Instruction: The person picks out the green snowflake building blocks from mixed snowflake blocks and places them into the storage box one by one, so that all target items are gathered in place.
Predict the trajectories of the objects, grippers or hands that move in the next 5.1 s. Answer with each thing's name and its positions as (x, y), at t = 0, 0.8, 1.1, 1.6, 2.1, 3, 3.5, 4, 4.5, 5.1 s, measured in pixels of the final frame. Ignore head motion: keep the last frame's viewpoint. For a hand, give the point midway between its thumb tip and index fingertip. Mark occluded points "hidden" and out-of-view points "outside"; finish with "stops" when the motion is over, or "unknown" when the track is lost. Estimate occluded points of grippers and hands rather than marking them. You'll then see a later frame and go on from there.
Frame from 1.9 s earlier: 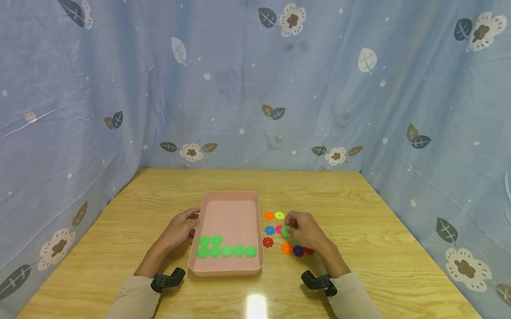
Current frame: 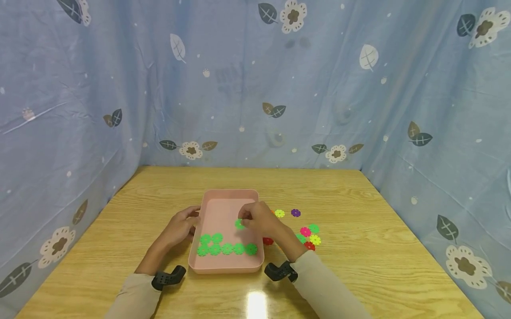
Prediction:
green snowflake block: (240, 224) (231, 232) (230, 234) stops
right hand: (241, 223) (233, 229) (232, 231) (230, 235) (231, 237) (228, 226) (242, 218) (264, 214) (283, 221) (296, 235)

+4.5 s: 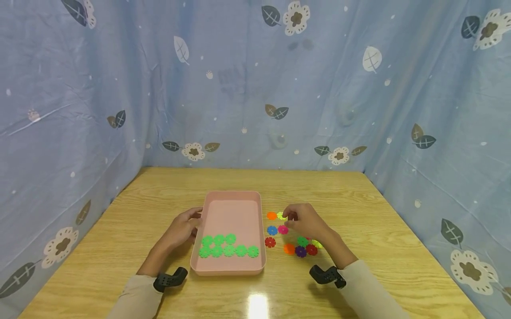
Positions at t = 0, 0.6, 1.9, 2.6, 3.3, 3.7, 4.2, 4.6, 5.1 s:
green snowflake block: (303, 241) (303, 241) (302, 238) (294, 228) (276, 222) (261, 221) (248, 229) (244, 236) (242, 239)
right hand: (286, 223) (298, 237) (303, 242) (295, 227) (276, 221) (261, 220) (249, 226) (244, 234) (244, 238)

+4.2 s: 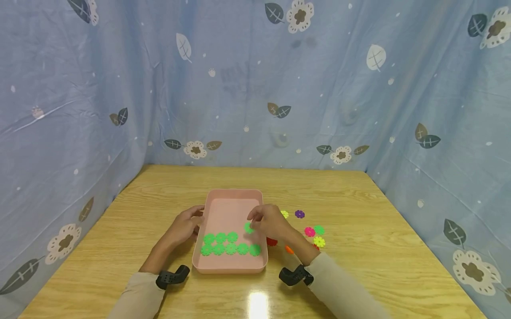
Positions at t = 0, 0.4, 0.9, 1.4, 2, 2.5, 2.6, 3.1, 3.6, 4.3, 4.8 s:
green snowflake block: (250, 228) (245, 234) stops
right hand: (251, 224) (246, 232) (246, 236) (244, 236) (254, 221) (281, 218) (287, 217) (312, 218) (321, 228) (323, 229) (320, 220)

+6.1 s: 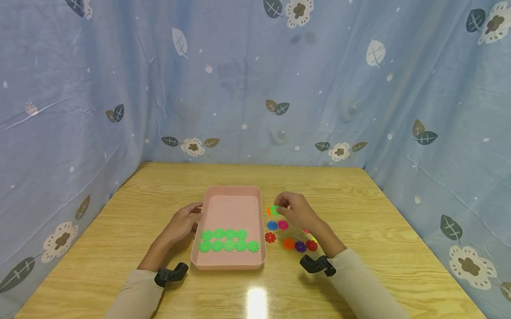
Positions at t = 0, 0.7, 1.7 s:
green snowflake block: (275, 210) (259, 221) hidden
right hand: (277, 209) (260, 220) unknown

